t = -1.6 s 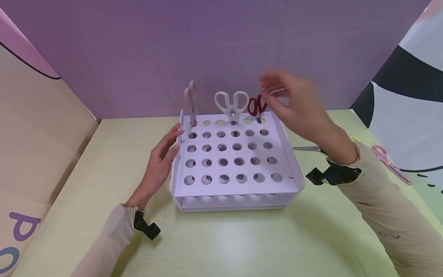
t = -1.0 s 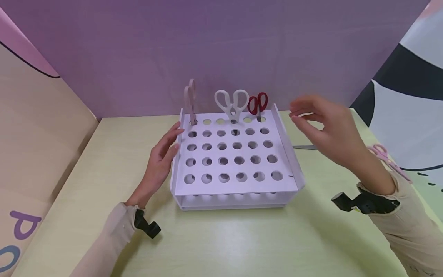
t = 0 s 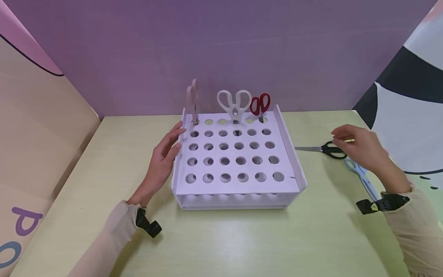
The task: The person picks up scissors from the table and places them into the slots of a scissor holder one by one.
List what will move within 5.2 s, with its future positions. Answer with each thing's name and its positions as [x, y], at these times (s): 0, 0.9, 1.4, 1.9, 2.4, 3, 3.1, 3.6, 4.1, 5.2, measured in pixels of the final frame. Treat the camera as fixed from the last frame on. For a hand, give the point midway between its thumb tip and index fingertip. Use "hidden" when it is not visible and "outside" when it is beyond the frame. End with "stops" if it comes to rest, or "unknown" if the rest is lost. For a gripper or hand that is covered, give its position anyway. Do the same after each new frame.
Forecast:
black-handled scissors: [323, 149] [322, 149] [323, 149] [330, 145] [334, 138] [338, 129] [337, 126] [336, 119] [337, 112] [291, 123]
right hand: [336, 138] [339, 150] [339, 153] [346, 150] [350, 140] [356, 122] [357, 120] [361, 113] [369, 103] [312, 111]

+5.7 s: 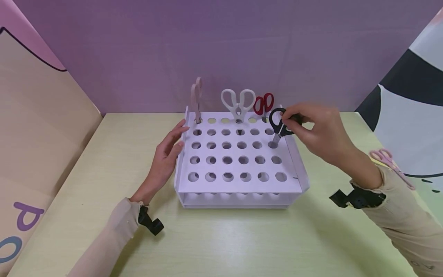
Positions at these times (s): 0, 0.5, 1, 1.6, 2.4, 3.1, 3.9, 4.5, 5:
black-handled scissors: [279, 132] [274, 140] stops
right hand: [290, 124] [282, 135] [287, 127] [315, 130] [351, 142] [366, 156] [362, 168] [361, 167] [371, 157]

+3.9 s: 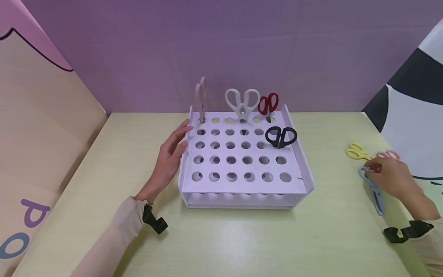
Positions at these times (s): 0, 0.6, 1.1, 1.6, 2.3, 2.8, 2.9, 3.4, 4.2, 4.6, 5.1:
light blue scissors: [374, 187] [372, 187] [378, 175] [374, 158] hidden [368, 132] [365, 129] [334, 123] [280, 124] [262, 127] [252, 131]
right hand: [369, 169] [367, 168] [378, 158] [388, 144] [387, 129] [385, 119] [384, 117] [360, 109] [299, 112] [279, 115] [261, 127]

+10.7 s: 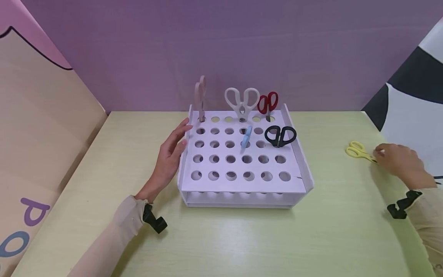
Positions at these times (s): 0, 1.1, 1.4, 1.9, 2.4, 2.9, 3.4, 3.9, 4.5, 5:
bright pink scissors: hidden hidden [400, 159] [405, 156] [404, 143] [389, 135] [377, 130] [364, 128] [318, 135] [272, 147]
yellow scissors: [363, 153] [370, 154] stops

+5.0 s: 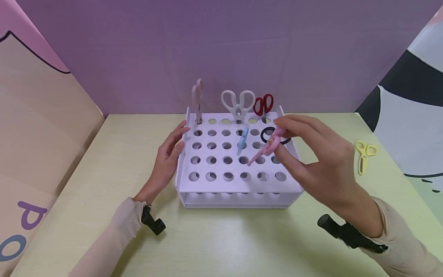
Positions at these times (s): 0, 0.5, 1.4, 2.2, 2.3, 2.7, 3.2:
bright pink scissors: [267, 148] [241, 156] [229, 170] stops
right hand: [282, 133] [253, 144] [236, 165] [240, 168] [245, 168] [264, 168] [294, 159]

